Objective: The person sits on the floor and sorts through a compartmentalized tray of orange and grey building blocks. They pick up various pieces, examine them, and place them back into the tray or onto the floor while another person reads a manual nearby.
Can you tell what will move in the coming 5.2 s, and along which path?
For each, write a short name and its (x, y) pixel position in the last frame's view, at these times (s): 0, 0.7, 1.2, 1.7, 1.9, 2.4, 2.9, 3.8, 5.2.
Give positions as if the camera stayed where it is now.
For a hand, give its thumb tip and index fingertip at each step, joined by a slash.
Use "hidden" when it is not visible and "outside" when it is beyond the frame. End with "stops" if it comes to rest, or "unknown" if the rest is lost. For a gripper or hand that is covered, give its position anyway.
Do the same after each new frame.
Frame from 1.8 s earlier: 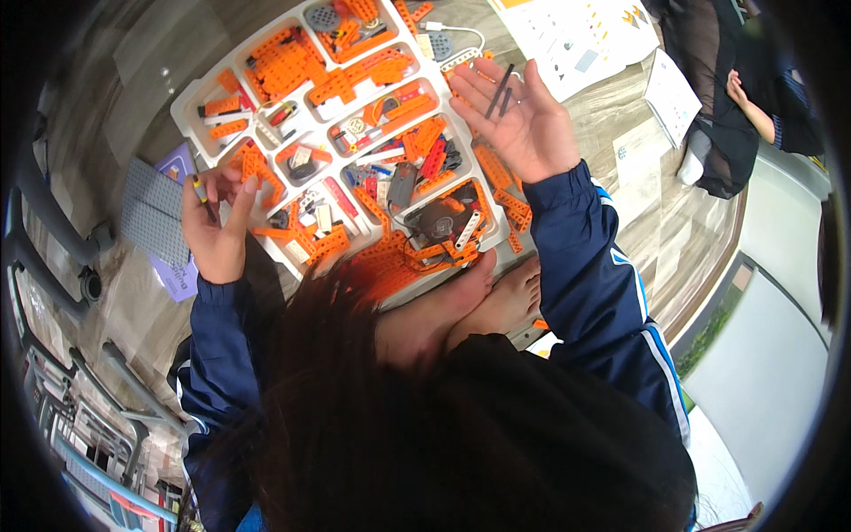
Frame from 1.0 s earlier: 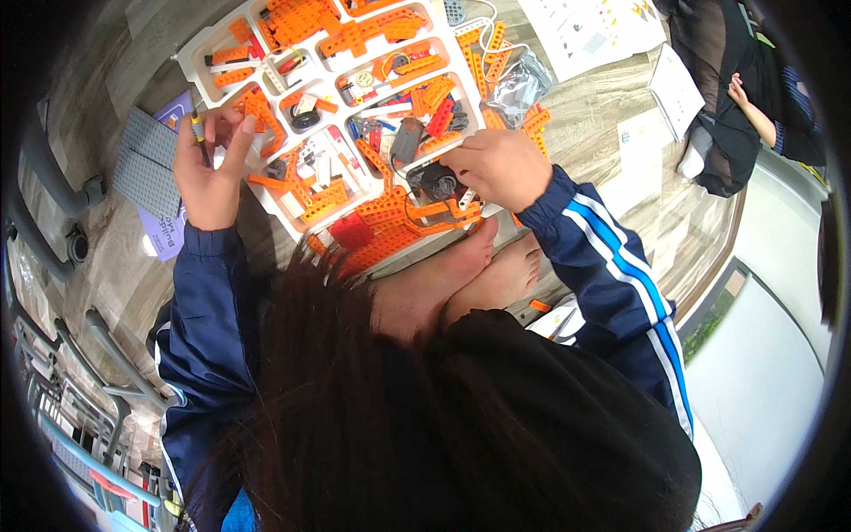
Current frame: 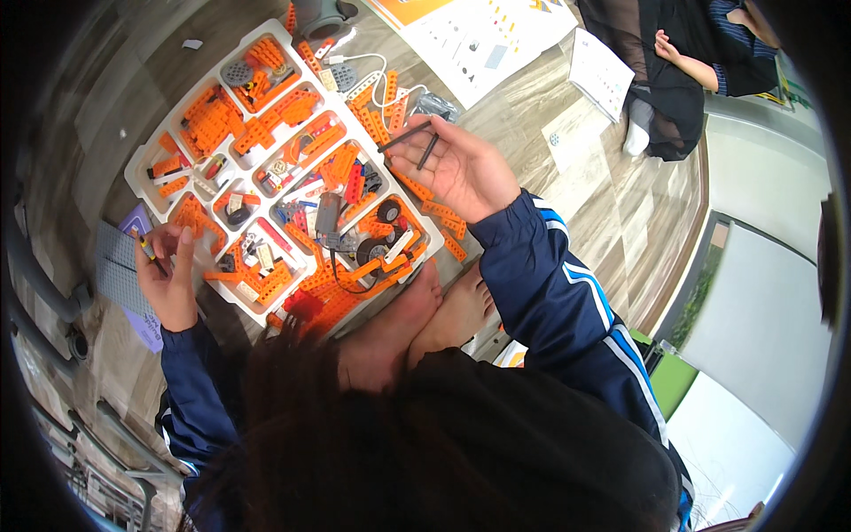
axle with yellow and grey bushings: (148, 250) (149, 254) (148, 253) (149, 253) (148, 253) (154, 250) (158, 247) (171, 243) (216, 320)
black axles: (412, 138) (395, 132) (375, 151) (368, 167) (360, 165) (353, 181) (383, 128) (271, 254) (292, 293)
left hand: (185, 235)/(166, 250) (186, 239)/(166, 254) (186, 239)/(164, 253) (188, 240)/(164, 254) (186, 239)/(164, 254) (191, 235)/(170, 251) (193, 232)/(175, 250) (204, 236)/(185, 255) (262, 305)/(228, 333)
right hand: (441, 114)/(407, 121) (411, 125)/(377, 109) (383, 159)/(351, 136) (369, 170)/(334, 154) (366, 175)/(329, 159) (371, 186)/(340, 154) (382, 144)/(348, 124) (271, 246)/(272, 232) (267, 312)/(286, 345)

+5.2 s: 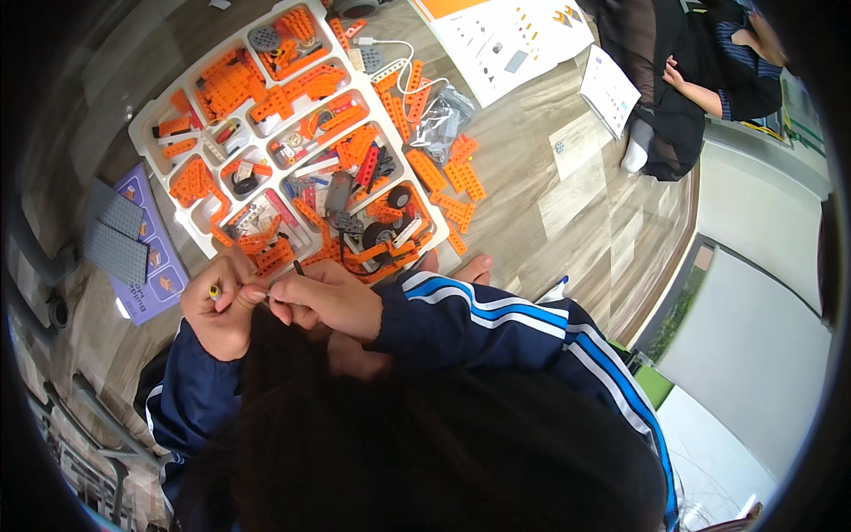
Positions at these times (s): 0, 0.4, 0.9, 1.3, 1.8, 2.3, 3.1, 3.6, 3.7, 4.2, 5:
axle with yellow and grey bushings: (214, 291) (217, 328) (325, 425) (225, 298) (281, 252) (266, 288) (155, 279) (153, 285) (152, 285) (168, 267) (161, 208)
black axles: (298, 269) (307, 301) (361, 354) (415, 226) (361, 215) (424, 204) (571, 157) (567, 155) (566, 155) (563, 154) (560, 157)
light grey axle: (261, 295) (275, 317) (351, 391) (286, 283) (340, 216) (317, 245) hidden hidden hidden (203, 244) (203, 204)
left hand: (264, 279)/(225, 306) (283, 319)/(231, 331) (342, 400)/(311, 415) (266, 298)/(237, 329) (331, 243)/(308, 260) (303, 260)/(281, 302) (183, 255)/(176, 289) (176, 256)/(172, 290) (176, 255)/(172, 289) (195, 246)/(187, 266) (191, 192)/(185, 205)
right hand: (270, 287)/(286, 324) (285, 321)/(309, 349) (342, 382)/(373, 409) (379, 244)/(371, 232) (381, 185)/(344, 196) (442, 192)/(412, 182) (563, 161)/(567, 157) (561, 159)/(569, 157) (561, 158)/(570, 158) (559, 158)/(569, 157) (400, 197)/(404, 186)

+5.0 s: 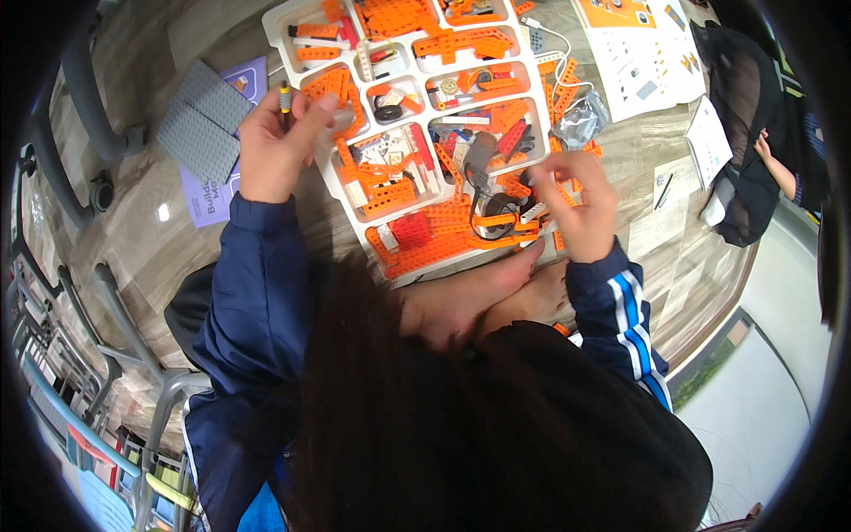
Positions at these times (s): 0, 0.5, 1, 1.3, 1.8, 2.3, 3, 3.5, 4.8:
axle with yellow and grey bushings: (285, 104) (319, 112) (313, 110) (302, 108) (308, 114) (312, 113) (313, 122) (308, 123) (301, 130)
orange brick and beam piece: (388, 197) (389, 176) (363, 163) (393, 208) (377, 203) stops
left hand: (329, 97)/(312, 110) (342, 163)/(312, 128) (341, 153)/(310, 121) (337, 152)/(303, 127) (338, 165)/(305, 119) (338, 169)/(307, 116) (336, 165)/(332, 127) (333, 156)/(327, 126) (326, 154)/(316, 138)
right hand: (539, 176)/(546, 167) (428, 220)/(431, 194) (402, 208)/(400, 164) (399, 224)/(391, 187) (401, 214)/(394, 176) (396, 216)/(383, 179) (466, 202)/(473, 157) (460, 234)/(453, 196) (557, 116)/(536, 87)

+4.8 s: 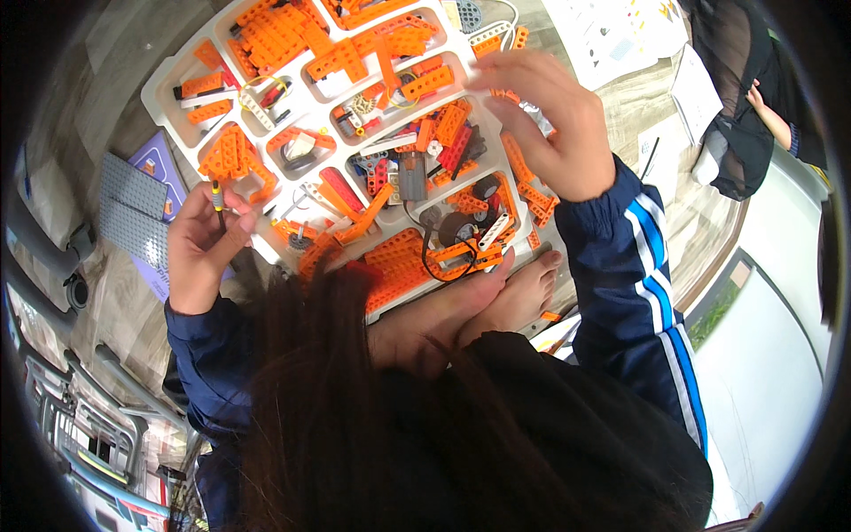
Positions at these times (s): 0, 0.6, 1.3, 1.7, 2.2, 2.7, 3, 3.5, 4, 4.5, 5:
grey motor with black cable: (412, 177) (412, 177) (412, 177) (408, 193) (399, 211) (399, 211) (399, 211) (396, 190) (397, 174) stops
right hand: (507, 113)/(472, 84) (465, 230)/(435, 203) (446, 236)/(447, 185) (413, 224)/(406, 152) (439, 214)/(439, 146) (408, 245)/(408, 167) (410, 251)/(399, 183) (410, 259)/(406, 214) (424, 210)/(416, 137) (440, 208)/(401, 183) (451, 199)/(433, 165)

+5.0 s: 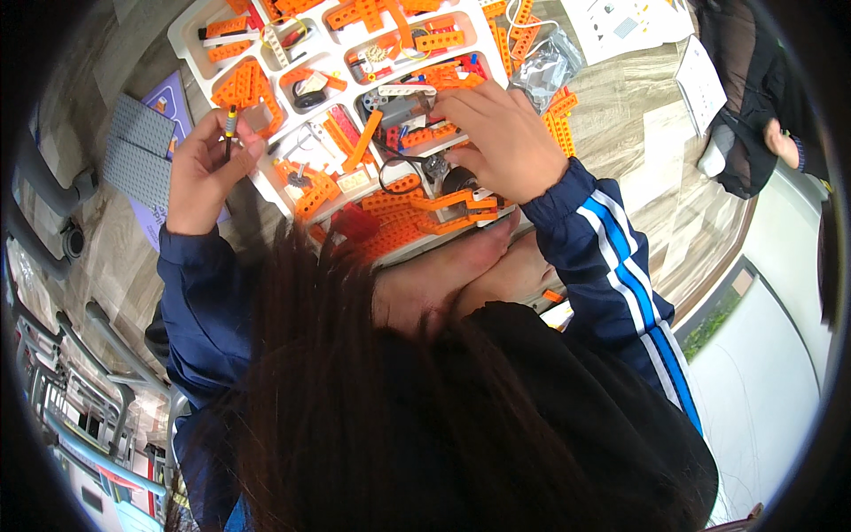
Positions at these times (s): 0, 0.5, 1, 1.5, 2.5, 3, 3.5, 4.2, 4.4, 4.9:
axle with yellow and grey bushings: (230, 128) (229, 125) (265, 129) (288, 145) (354, 169) hidden hidden hidden hidden hidden
orange and white beam frame: (459, 210) (459, 210) (459, 210) (546, 127) (493, 154) (474, 165) stops
large orange plate assembly: outside outside outside outside outside outside outside outside (301, 1) (315, 6)
left hand: (257, 147)/(249, 132) (253, 145)/(246, 126) (264, 141)/(260, 120) (283, 156)/(283, 140) (332, 184)/(345, 165) (319, 192)/(328, 173) (297, 165)/(305, 141) (262, 138)/(260, 93) (266, 135)/(262, 98) (267, 133)/(260, 99)
right hand: (456, 151)/(439, 113) (474, 129)/(458, 100) (484, 226)/(470, 179) (539, 151)/(551, 86) (407, 202)/(392, 148) (414, 10)/outside (413, 17)/outside (313, 46)/(292, 9) (302, 27)/outside outside

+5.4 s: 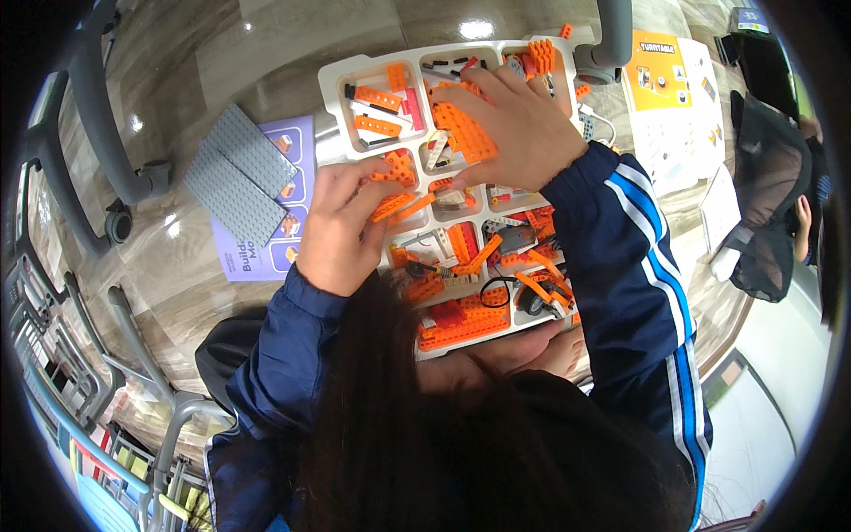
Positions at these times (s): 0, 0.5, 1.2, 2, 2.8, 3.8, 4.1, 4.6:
large orange plate assembly: (464, 132) (537, 122) (453, 177) (453, 177) (453, 177) (396, 155) (364, 115) (388, 108)
small orange plate: (390, 206) (382, 205) (373, 203) (314, 151) (345, 163) (346, 137) (321, 118) hidden
bunch of orange plates: hidden (466, 105) (466, 105) (462, 114) (536, 100) (477, 90) (461, 91) (461, 91)
left hand: (376, 220)/(397, 188) (373, 217)/(389, 189) (365, 210)/(376, 186) (331, 155)/(320, 146) (358, 166)/(350, 151) (353, 141)/(354, 128) (322, 131)/(316, 113) (353, 145)/(340, 112)
right hand: (455, 177)/(445, 93) (527, 128)/(504, 98) (469, 152)/(466, 83) (452, 127)/(457, 95) (550, 82)/(521, 70) (501, 73)/(470, 62) (467, 150)/(461, 104) (493, 154)/(483, 135)

